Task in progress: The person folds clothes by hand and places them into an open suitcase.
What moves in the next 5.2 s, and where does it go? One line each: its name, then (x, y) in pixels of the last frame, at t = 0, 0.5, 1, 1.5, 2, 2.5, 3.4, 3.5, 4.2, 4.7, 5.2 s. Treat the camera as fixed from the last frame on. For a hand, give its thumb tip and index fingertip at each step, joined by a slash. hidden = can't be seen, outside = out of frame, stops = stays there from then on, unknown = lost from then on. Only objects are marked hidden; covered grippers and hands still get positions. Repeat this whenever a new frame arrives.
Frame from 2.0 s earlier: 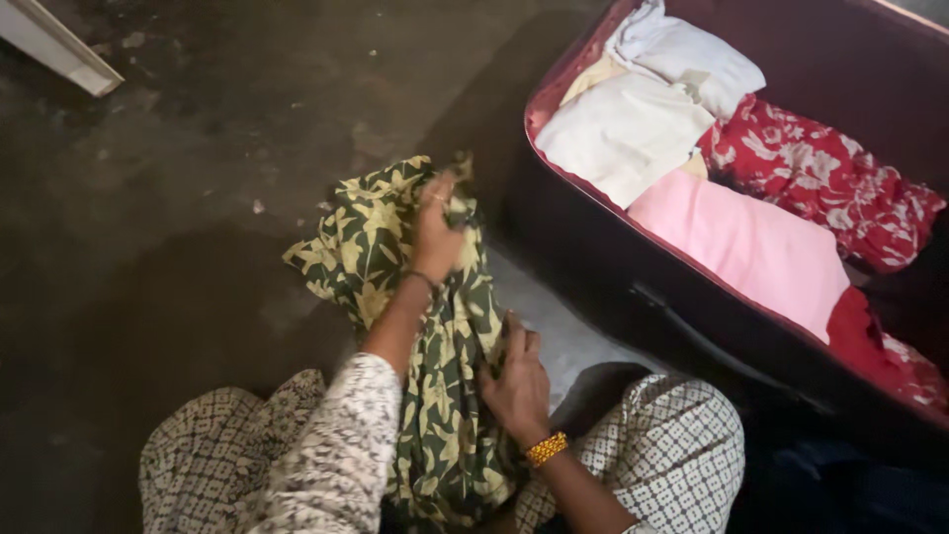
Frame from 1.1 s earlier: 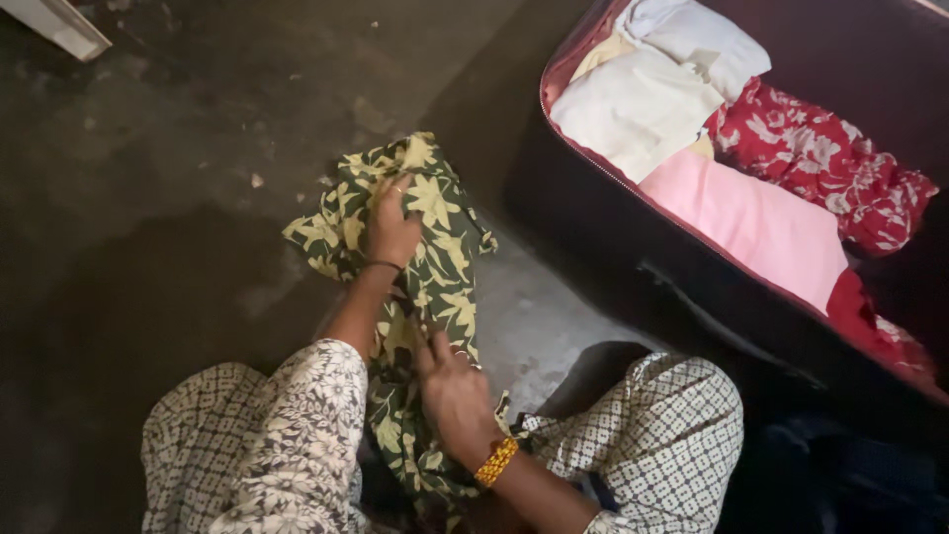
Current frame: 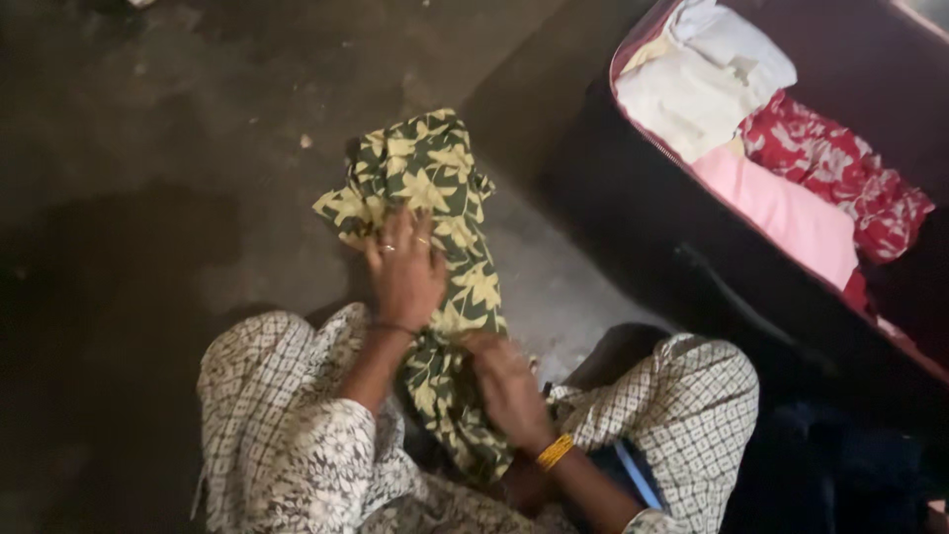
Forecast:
green and yellow floral garment: (445, 267) (430, 263) (425, 273) (431, 271) (431, 266) (459, 274) stops
left hand: (433, 249)/(415, 212) (459, 354)/(464, 314) (437, 368)/(455, 319) (412, 401)/(461, 367) (406, 395)/(463, 346) (438, 381)/(456, 357) (498, 364)/(479, 328) (496, 357)/(474, 326) (480, 357)/(489, 325) (472, 353)/(463, 322) (473, 357)/(469, 321)
right hand: (481, 368)/(470, 344) (471, 399)/(465, 360) (457, 418)/(447, 361) (524, 406)/(460, 384) (492, 378)/(458, 367) (516, 366)/(502, 355) (505, 343)/(523, 310) (504, 343)/(520, 305) (478, 377)/(476, 328) (480, 369)/(477, 317) (470, 372)/(472, 316)

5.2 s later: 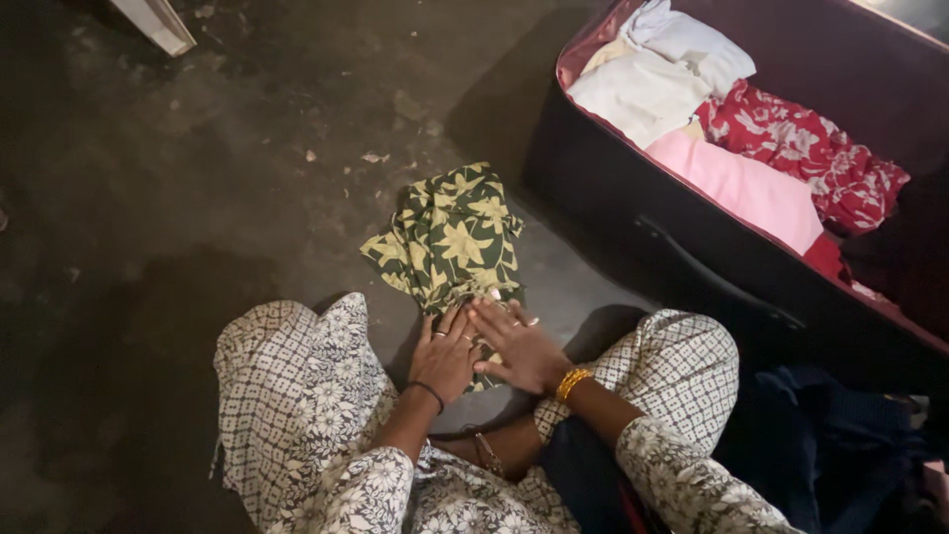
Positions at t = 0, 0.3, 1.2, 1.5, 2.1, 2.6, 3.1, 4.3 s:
green and yellow floral garment: (457, 264) (455, 267) (455, 280) (457, 266) (462, 287) (468, 272) (465, 270) (477, 283)
left hand: (479, 348)/(471, 315) (477, 351)/(471, 311) (435, 369)/(469, 316) (456, 334)/(454, 323) (444, 310)/(437, 328) (495, 322)/(478, 279) (478, 315)/(468, 285) (443, 271)/(446, 264)
right hand: (475, 360)/(473, 308) (478, 362)/(477, 307) (533, 349)/(490, 320) (517, 330)/(505, 309) (507, 305)/(512, 275) (489, 323)/(477, 288) (470, 306)/(467, 272) (496, 255)/(496, 243)

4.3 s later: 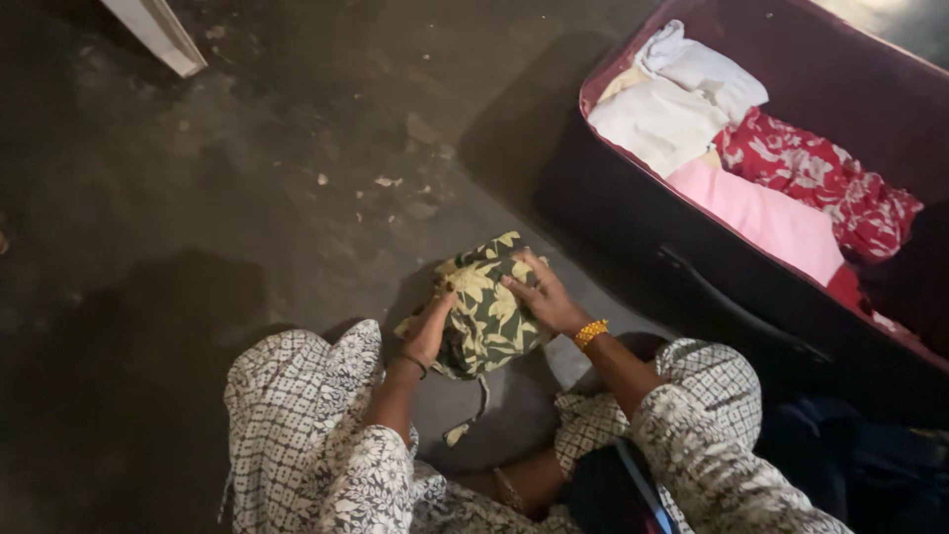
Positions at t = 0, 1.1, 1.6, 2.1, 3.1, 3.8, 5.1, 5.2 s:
green and yellow floral garment: (482, 307) (476, 306) (476, 286) (477, 300) (485, 305) (502, 301) (508, 294) (507, 294)
left hand: (447, 294)/(450, 286) (496, 313)/(471, 279) (475, 303)/(414, 301) (436, 320)/(408, 328) (432, 309)/(457, 300) (474, 287)/(475, 286) (475, 303)/(488, 279) (477, 302)/(487, 285)
right hand: (503, 281)/(503, 268) (487, 296)/(496, 263) (491, 288)/(518, 258) (488, 300)/(465, 235) (484, 302)/(478, 268) (518, 300)/(548, 272) (476, 376)/(481, 369) (474, 356)/(478, 349)

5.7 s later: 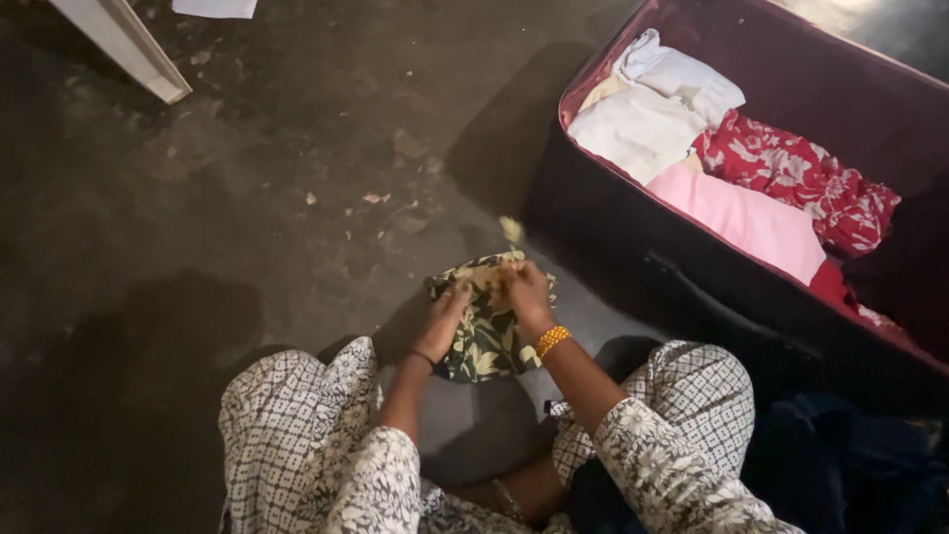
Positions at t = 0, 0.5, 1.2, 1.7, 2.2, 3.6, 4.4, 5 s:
left hand: (466, 291)/(465, 281) (485, 322)/(482, 281) (509, 341)/(499, 302) (495, 335)/(478, 298) (499, 366)/(487, 330) (492, 354)/(484, 317) (502, 367)/(478, 324) (495, 387)/(478, 331)
right hand: (502, 264)/(500, 270) (491, 319)/(499, 281) (496, 316)/(508, 282) (505, 333)/(521, 299) (500, 355)/(502, 314) (507, 339)/(524, 305) (468, 328)/(468, 291) (458, 321)/(455, 287)

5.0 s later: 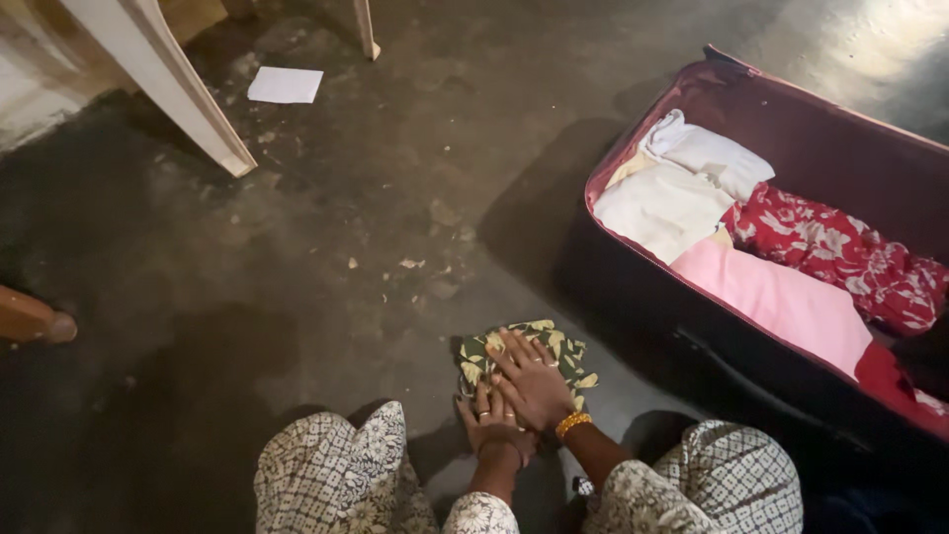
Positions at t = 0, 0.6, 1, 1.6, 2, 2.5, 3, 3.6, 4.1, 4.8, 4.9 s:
left hand: (536, 447)/(516, 388) (541, 429)/(515, 382) (539, 431)/(512, 380) (530, 429)/(509, 377) (536, 427)/(507, 377) (536, 427)/(510, 375) (529, 420)/(508, 373) stops
right hand: (498, 380)/(494, 345) (503, 382)/(504, 345) (504, 394)/(497, 358) (515, 401)/(509, 364) (514, 383)/(513, 346) (510, 384)/(512, 345) (524, 404)/(524, 364) (543, 401)/(549, 364) (536, 404)/(542, 366) (537, 399)/(545, 364) (545, 392)/(555, 359)

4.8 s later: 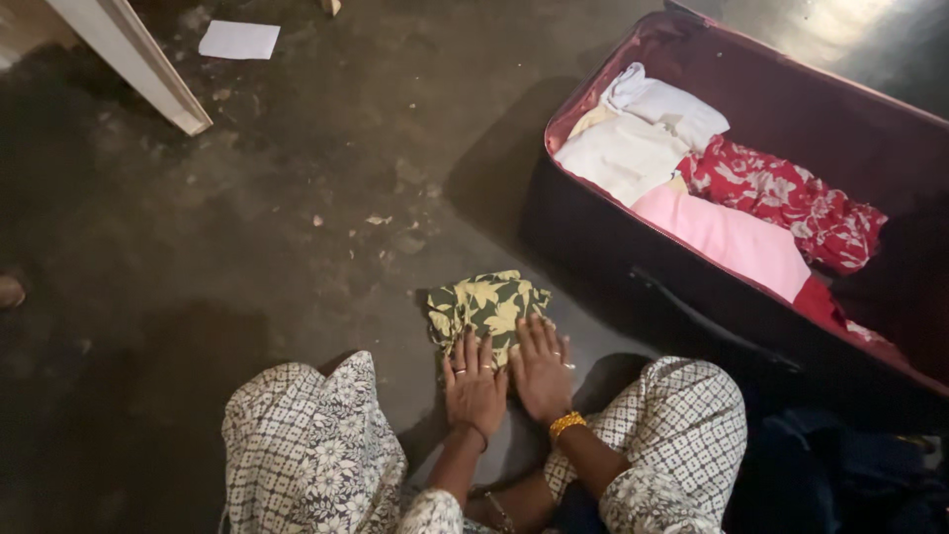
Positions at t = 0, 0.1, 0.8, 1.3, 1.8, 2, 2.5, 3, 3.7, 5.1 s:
green and yellow floral garment: (489, 322) (491, 321) (494, 321) (499, 327) (498, 319) (497, 319) (500, 321) (490, 320) (676, 276) (841, 289)
left hand: (504, 368)/(485, 335) (508, 366)/(488, 334) (498, 351)/(480, 319) (498, 359)/(476, 318) (491, 354)/(475, 317) (494, 351)/(476, 317) (503, 354)/(475, 316) (488, 336)/(441, 315) (666, 301)/(610, 258) (827, 320)/(821, 279)
right hand: (512, 351)/(520, 318) (520, 344)/(530, 313) (500, 348)/(500, 315) (489, 340)/(488, 307) (497, 341)/(504, 310) (498, 344)/(498, 312) (527, 333)/(550, 304) (510, 337)/(545, 306) (710, 312)/(773, 263) (839, 317)/(865, 302)

